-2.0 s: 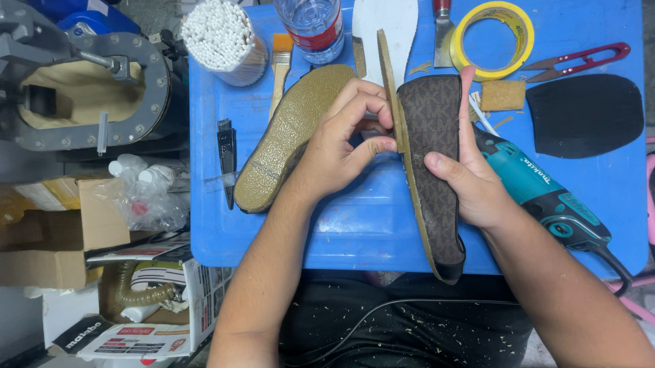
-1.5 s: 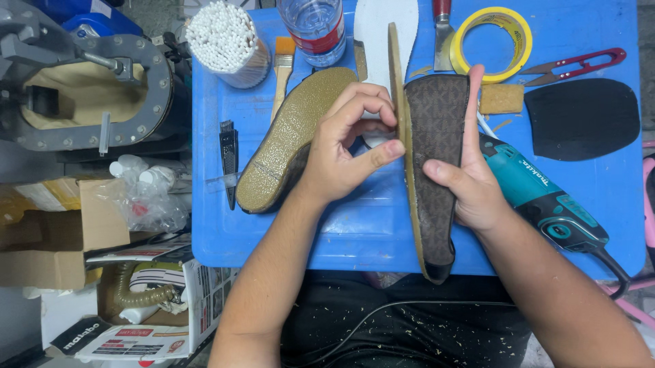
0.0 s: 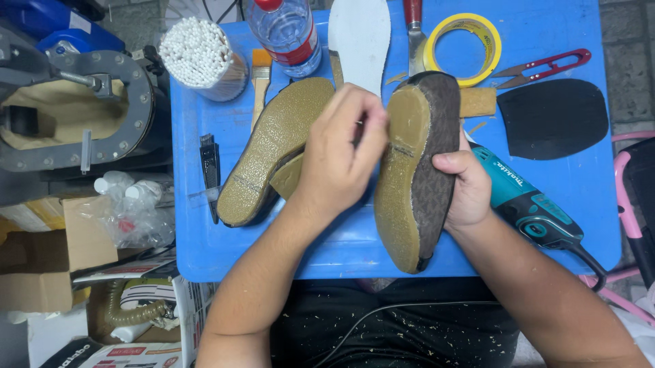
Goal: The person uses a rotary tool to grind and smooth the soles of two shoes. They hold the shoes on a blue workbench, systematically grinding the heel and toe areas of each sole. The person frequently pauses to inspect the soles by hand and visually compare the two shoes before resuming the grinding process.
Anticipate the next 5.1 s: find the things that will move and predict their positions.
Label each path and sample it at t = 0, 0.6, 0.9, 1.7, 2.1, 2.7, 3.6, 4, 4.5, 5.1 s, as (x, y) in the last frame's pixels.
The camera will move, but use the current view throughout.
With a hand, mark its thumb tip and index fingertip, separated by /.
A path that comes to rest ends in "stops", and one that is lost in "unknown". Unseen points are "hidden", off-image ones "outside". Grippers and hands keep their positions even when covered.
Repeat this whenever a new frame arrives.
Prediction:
brown patterned flat shoe with tan sole: (417, 169) (398, 178) (394, 180) (390, 193) (394, 196) (391, 179) (385, 168) (381, 171) (390, 138) (371, 153)
left hand: (381, 112)/(377, 120) (400, 135)/(392, 80) (384, 123)/(382, 100) (374, 129)/(377, 121) (374, 125)/(406, 106) (403, 144)/(394, 109) (366, 208)/(409, 123) (364, 206)/(398, 132) (387, 193)/(408, 97) (388, 149)/(394, 89)
right hand: (439, 156)/(417, 104) (419, 159)/(423, 83) (406, 170)/(425, 85) (395, 198)/(418, 99) (416, 170)/(397, 120) (445, 127)/(419, 99) (411, 163)/(411, 129) (396, 173)/(401, 146) (438, 138)/(465, 84) (413, 154)/(442, 92)

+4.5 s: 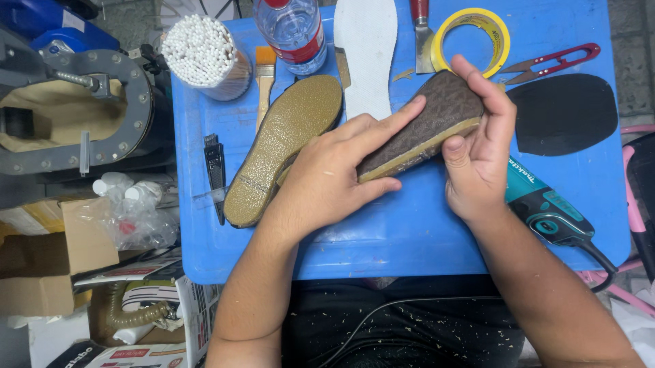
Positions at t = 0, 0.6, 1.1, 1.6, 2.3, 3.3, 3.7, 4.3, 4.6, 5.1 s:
brown patterned flat shoe with tan sole: (399, 141) (380, 156) (383, 161) (386, 166) (373, 175) (371, 156) (387, 151) (413, 136) (412, 140) (409, 143)
left hand: (397, 196)/(418, 100) (400, 152)/(405, 92) (400, 152)/(415, 103) (414, 166)/(423, 106) (380, 141)/(388, 79) (367, 132)/(361, 57) (379, 126)/(376, 55) (398, 130)/(390, 102) (373, 105)/(368, 111) (338, 102)/(322, 88)
right hand: (448, 141)/(475, 86) (421, 155)/(450, 93) (436, 158)/(451, 106) (462, 133)/(450, 108) (431, 150)/(450, 134) (386, 184)/(399, 152) (388, 183)/(405, 104) (408, 160)/(435, 92) (406, 161)/(433, 99) (404, 166)/(431, 104)

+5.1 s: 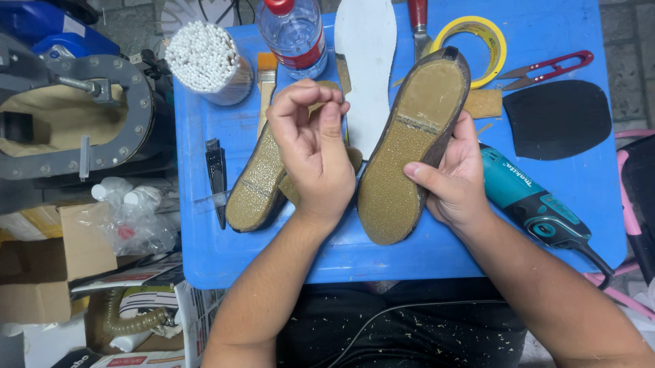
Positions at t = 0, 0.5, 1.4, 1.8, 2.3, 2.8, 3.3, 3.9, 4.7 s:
brown patterned flat shoe with tan sole: (412, 145) (408, 152) (418, 143) (412, 148) (435, 123) (419, 129) (397, 119) (412, 122) (447, 150)
left hand: (345, 104)/(328, 90) (370, 107)/(366, 110) (367, 96)/(362, 112) (410, 130)/(401, 118) (412, 140)/(400, 112) (366, 106)/(365, 87) (415, 139)/(386, 78) (429, 164)/(404, 78) (422, 187)/(463, 129)
right hand: (408, 167)/(434, 106) (406, 176)/(435, 104) (417, 170)/(442, 90) (409, 174)/(432, 100) (437, 147)/(463, 82) (445, 138)/(429, 106) (430, 140)/(478, 90) (465, 281)/(497, 237) (557, 222)/(599, 115)

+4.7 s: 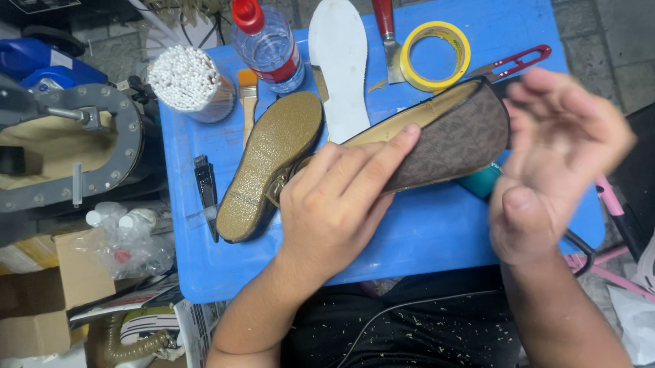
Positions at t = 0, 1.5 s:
brown patterned flat shoe with tan sole: (404, 148) (394, 103)
left hand: (390, 186)/(412, 128) (335, 132)/(319, 128)
right hand: (503, 204)/(531, 105) (476, 128)/(476, 50)

